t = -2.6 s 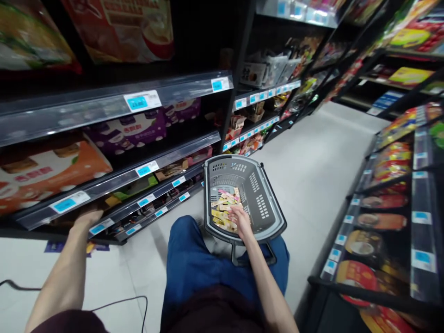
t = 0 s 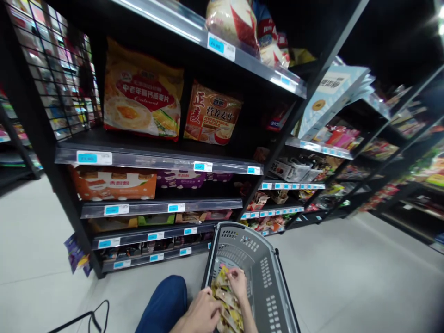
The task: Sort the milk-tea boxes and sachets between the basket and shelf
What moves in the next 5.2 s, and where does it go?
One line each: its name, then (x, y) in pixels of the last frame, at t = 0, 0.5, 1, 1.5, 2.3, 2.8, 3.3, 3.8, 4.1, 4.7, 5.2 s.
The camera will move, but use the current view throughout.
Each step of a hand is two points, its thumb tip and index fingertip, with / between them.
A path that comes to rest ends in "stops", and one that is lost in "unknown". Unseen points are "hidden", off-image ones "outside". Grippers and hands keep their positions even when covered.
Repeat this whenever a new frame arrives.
yellow milk-tea sachet: (221, 277) (247, 282) (245, 282) (243, 284) (245, 278) (244, 271) (241, 275) (240, 279) (242, 280) (245, 283) (242, 279)
left hand: (217, 315)/(221, 320) (230, 287)/(236, 272) (230, 290)/(232, 285) (227, 284)/(229, 286) (233, 290)/(228, 294) (233, 286)/(230, 285) (232, 294)/(232, 285) (230, 295)/(230, 285) (230, 299)/(230, 285) (227, 298)/(231, 283) (228, 296)/(230, 282)
right hand: (228, 267)/(236, 272) (258, 285)/(262, 286) (246, 279)/(246, 278) (242, 276)/(235, 278) (249, 277)/(237, 277) (237, 283)/(234, 280) (238, 282)/(239, 287) unknown

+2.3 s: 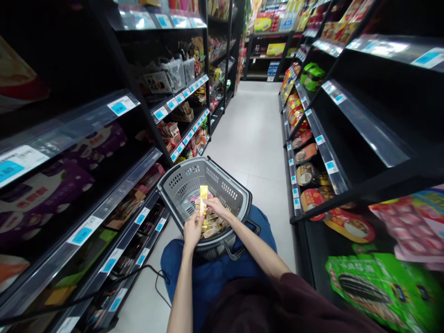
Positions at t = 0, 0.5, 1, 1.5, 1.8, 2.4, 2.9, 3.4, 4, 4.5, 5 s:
left hand: (202, 216)/(202, 220) (200, 215)/(200, 215) (204, 218)/(201, 213) (204, 219)/(200, 214) (206, 221)/(201, 213) (204, 223)/(200, 212) (203, 222)/(199, 212) (203, 219)/(202, 217) (195, 216)/(195, 217) (194, 215)/(189, 215) (194, 216)/(188, 216)
right hand: (203, 200)/(199, 207) (200, 211)/(199, 210) (200, 211)/(204, 210) unknown

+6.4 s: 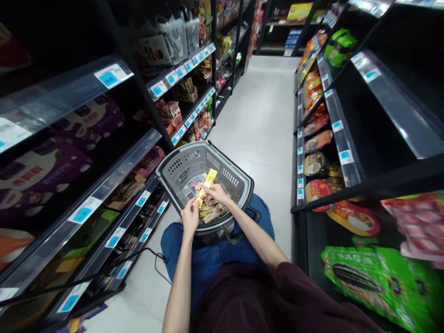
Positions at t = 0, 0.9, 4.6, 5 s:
right hand: (202, 187)/(203, 195) (202, 206)/(203, 206) (207, 213)/(205, 212) (209, 205)/(207, 207)

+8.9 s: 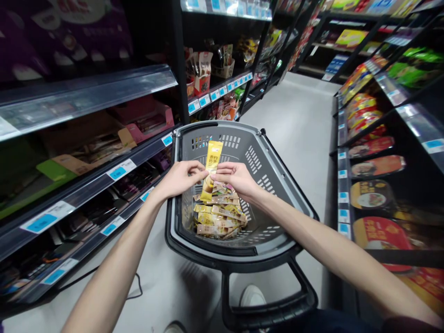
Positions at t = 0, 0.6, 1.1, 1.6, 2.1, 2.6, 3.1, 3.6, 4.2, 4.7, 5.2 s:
yellow milk-tea sachet: (211, 170) (210, 174) (209, 176) (209, 178) (207, 179) (207, 179) (208, 178) (205, 181) (201, 169) (205, 173) (205, 182)
left hand: (209, 174)/(206, 177) (209, 176)/(205, 180) (208, 173)/(205, 178) (209, 173)/(206, 176) (206, 173)/(205, 178) (206, 174)/(202, 180) (209, 173)/(205, 177) (206, 172)/(203, 177) (201, 163)/(197, 164) (207, 176)/(202, 170) (207, 177)/(206, 173)
right hand: (209, 181)/(213, 170) (208, 176)/(213, 172) (209, 174)/(210, 172) (208, 176)/(212, 174) (208, 176)/(212, 174) (208, 177)/(212, 175) (208, 177)/(212, 174) (204, 189)/(209, 180) (206, 177)/(199, 181) (201, 194)/(211, 184) (199, 196)/(203, 190)

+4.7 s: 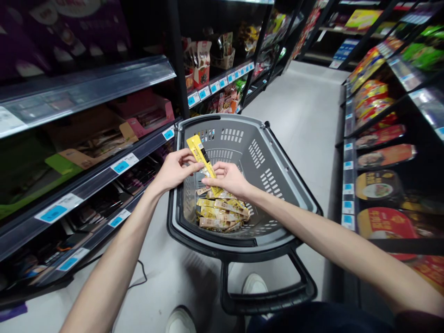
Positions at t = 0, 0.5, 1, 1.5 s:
yellow milk-tea sachet: (204, 164) (205, 173) (221, 159) (219, 166)
left hand: (206, 166)/(202, 161) (207, 168)/(205, 164) (210, 167)/(211, 163) (207, 169)/(209, 169)
right hand: (201, 184)/(211, 175) (199, 186)/(203, 181) (211, 163)/(212, 164) (211, 172)/(212, 170)

